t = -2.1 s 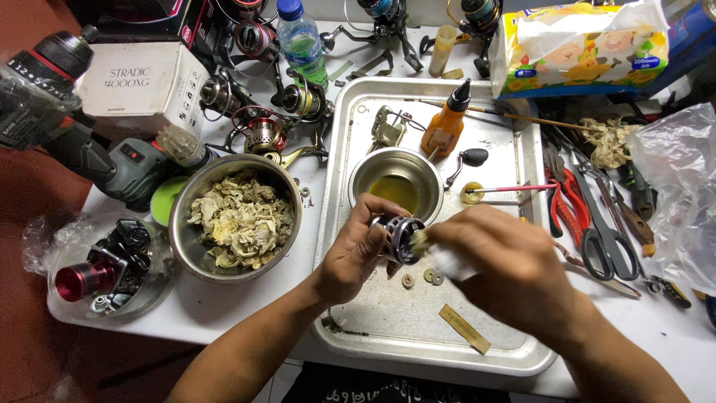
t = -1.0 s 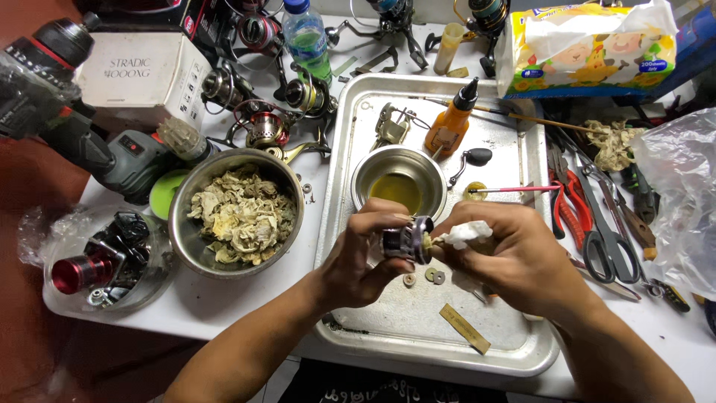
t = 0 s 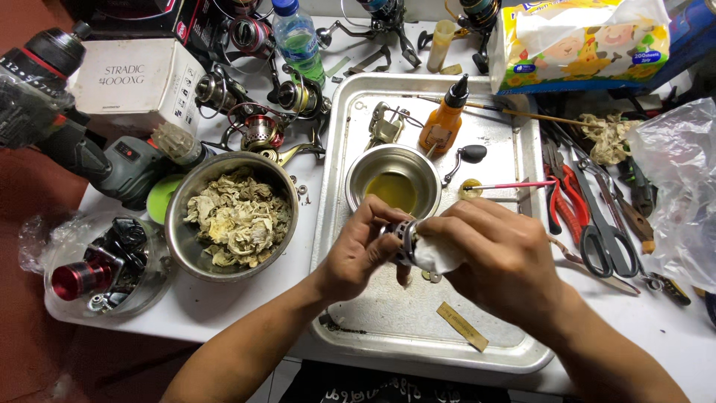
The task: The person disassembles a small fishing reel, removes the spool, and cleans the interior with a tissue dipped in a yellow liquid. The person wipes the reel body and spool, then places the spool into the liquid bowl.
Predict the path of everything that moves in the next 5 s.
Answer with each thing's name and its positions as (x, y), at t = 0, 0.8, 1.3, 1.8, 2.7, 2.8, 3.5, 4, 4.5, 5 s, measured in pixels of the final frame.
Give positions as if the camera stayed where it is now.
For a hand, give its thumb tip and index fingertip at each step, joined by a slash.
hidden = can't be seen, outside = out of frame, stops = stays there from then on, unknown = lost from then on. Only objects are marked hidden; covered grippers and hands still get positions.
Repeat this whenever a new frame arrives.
purple metal reel spool: (404, 242) (401, 229) (402, 242) (396, 257) (395, 247) (391, 250) (387, 265) (389, 247) (391, 264) (398, 248)
crumpled stained white tissue: (437, 253) (469, 222) (439, 244) (415, 269) (442, 251) (435, 259) (441, 266) (408, 297) (419, 277) (430, 255)
left hand: (395, 243)/(400, 226) (384, 237)/(393, 209) (390, 241)/(406, 224) (403, 226)/(401, 244) (384, 237)/(392, 218) (382, 235)/(388, 218) (369, 265)/(378, 236) (365, 240)/(382, 228) (373, 249)/(384, 235) (390, 251)/(390, 224)
right hand: (441, 232)/(426, 229) (440, 238)/(441, 235) (456, 233)/(433, 217) (417, 259)/(417, 244) (422, 248)/(406, 222) (414, 253)/(398, 227) (437, 244)/(396, 239) (397, 285)/(375, 252) (418, 246)/(395, 218) (422, 259)/(400, 228)

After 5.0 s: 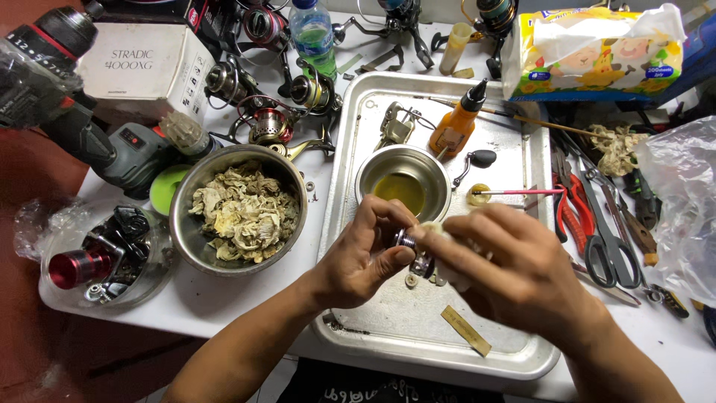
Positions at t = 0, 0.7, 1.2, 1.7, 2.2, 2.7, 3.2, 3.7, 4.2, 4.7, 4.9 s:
purple metal reel spool: (415, 251) (417, 254) (426, 256) (426, 253) (416, 237) (409, 231) (416, 222) (404, 214) (382, 217) (381, 236) (394, 257)
crumpled stained white tissue: (450, 260) (456, 277) (467, 259) (473, 250) (460, 245) (447, 256) (457, 235) (441, 239) (412, 251) (427, 235) (428, 236)
left hand: (408, 254)/(407, 226) (402, 257)/(405, 231) (412, 270)/(406, 240) (423, 277)/(424, 237) (425, 273)/(406, 208) (422, 259)/(407, 205) (414, 277)/(392, 196) (394, 247)/(384, 205) (347, 215)/(367, 202) (372, 200)/(380, 227) (390, 216)/(409, 277)
right hand: (441, 264)/(421, 231) (452, 268)/(425, 232) (452, 249)/(433, 223) (442, 254)/(433, 227) (447, 244)/(431, 216) (435, 261)/(429, 224) (411, 262)/(437, 205) (409, 256)/(426, 205) (404, 256)/(403, 216) (430, 241)/(401, 229) (439, 244)/(402, 241)

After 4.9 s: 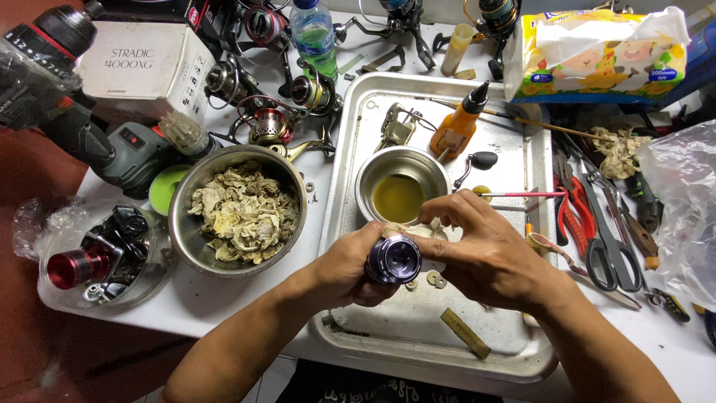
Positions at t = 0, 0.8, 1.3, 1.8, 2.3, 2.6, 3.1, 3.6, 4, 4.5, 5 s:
purple metal reel spool: (394, 259) (389, 248) (386, 251) (381, 243) (389, 267) (390, 266) (384, 250) (397, 250) (398, 259) (411, 246) (409, 234)
crumpled stained white tissue: (427, 237) (422, 281) (421, 286) (461, 266) (471, 287) (434, 306) (454, 298) (450, 273) (415, 281) (459, 248) (484, 217)
left hand: (390, 217)/(409, 279) (382, 209)/(375, 233) (375, 215)/(375, 236) (357, 209)/(374, 228) (374, 225)/(392, 245) (377, 226)/(392, 244) (359, 223)/(375, 231) (373, 226)/(387, 231) (388, 225)/(399, 256) (404, 266)/(394, 225) (421, 258)/(402, 211)
right hand: (439, 246)/(401, 243) (414, 286)/(405, 255) (419, 287)/(402, 261) (443, 260)/(427, 241) (452, 288)/(437, 264) (425, 301)/(419, 271) (430, 297)/(416, 267) (424, 275)/(431, 248) (419, 287)/(419, 258) (431, 251)/(450, 237) (458, 217)/(465, 205)

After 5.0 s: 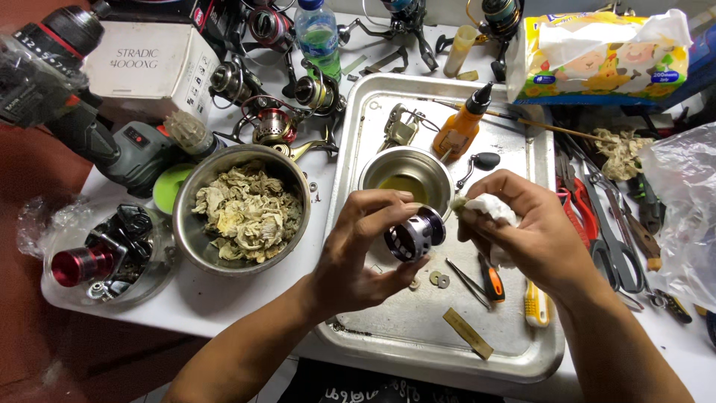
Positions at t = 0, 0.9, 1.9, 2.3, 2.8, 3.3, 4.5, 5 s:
purple metal reel spool: (415, 233) (430, 294) (433, 305) stops
crumpled stained white tissue: (489, 216) hidden (396, 299) stops
left hand: (426, 257)/(408, 209) (447, 326)/(433, 266) (430, 342)/(450, 281) (427, 345)/(442, 282) (429, 346)/(441, 286) (430, 352)/(435, 292) stops
right hand: (462, 216)/(469, 204) (442, 307)/(424, 286) (447, 332)/(440, 312) (449, 328)/(440, 318) (449, 325)/(437, 312) stops

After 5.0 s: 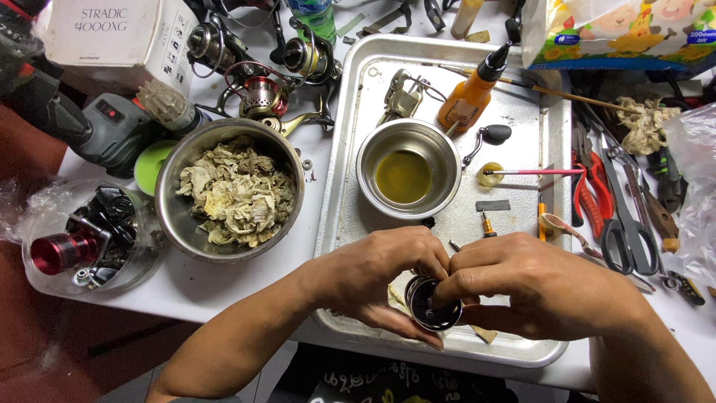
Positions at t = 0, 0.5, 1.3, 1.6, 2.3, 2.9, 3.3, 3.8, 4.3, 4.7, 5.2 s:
purple metal reel spool: (433, 302) (434, 304) (423, 231) (421, 235) (494, 187) (470, 198) (473, 190) stops
grey metal washer: hidden hidden hidden hidden (447, 265) (447, 265) (447, 265) (447, 265) (446, 266) (453, 238) (414, 175)
left hand: (434, 348)/(439, 288) (432, 347)/(441, 284) (423, 232)/(418, 183) (413, 207)/(403, 209) (431, 233)/(422, 200) (392, 219)/(398, 188) (412, 277)/(415, 261) (420, 284)/(420, 263) (440, 277)/(438, 259) (427, 236)/(429, 231) (423, 218)/(411, 217)
right hand: (452, 319)/(437, 310) (453, 321)/(436, 313) (428, 275)/(429, 194) (426, 252)/(428, 199) (489, 208)/(500, 177) (465, 216)/(495, 193) (475, 220)/(502, 193) (460, 285)/(463, 269) (458, 257)/(452, 273) (452, 231)/(449, 226) (459, 271)/(457, 258)

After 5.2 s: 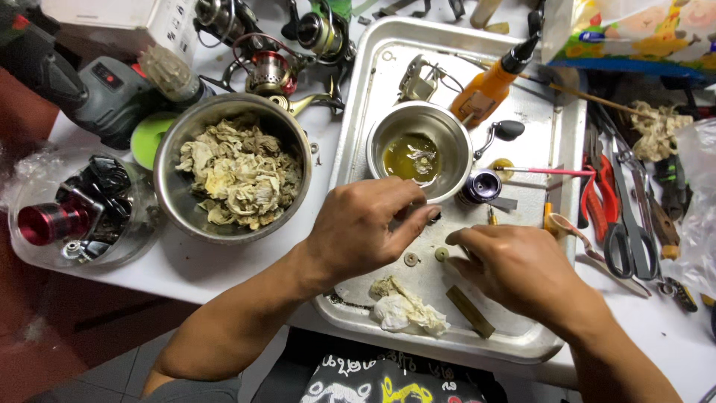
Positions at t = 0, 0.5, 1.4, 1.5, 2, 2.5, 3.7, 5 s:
greasy olive-colored washer: (441, 254) (445, 249) (457, 213) (456, 200) (450, 230) (460, 241) (458, 197) hidden
left hand: (434, 210)/(421, 208) (442, 234)/(439, 230) (434, 226)/(428, 234) (435, 224)/(426, 231) (446, 237)/(448, 238) (447, 240)/(456, 242) (417, 193)/(414, 190) (426, 192)/(427, 171)
right hand: (462, 265)/(461, 252) (451, 254)/(458, 246) (463, 213)/(461, 205) (461, 205)/(461, 194) (456, 226)/(454, 223) (468, 236)/(462, 238) (467, 197)/(466, 186) (422, 273)/(423, 256)

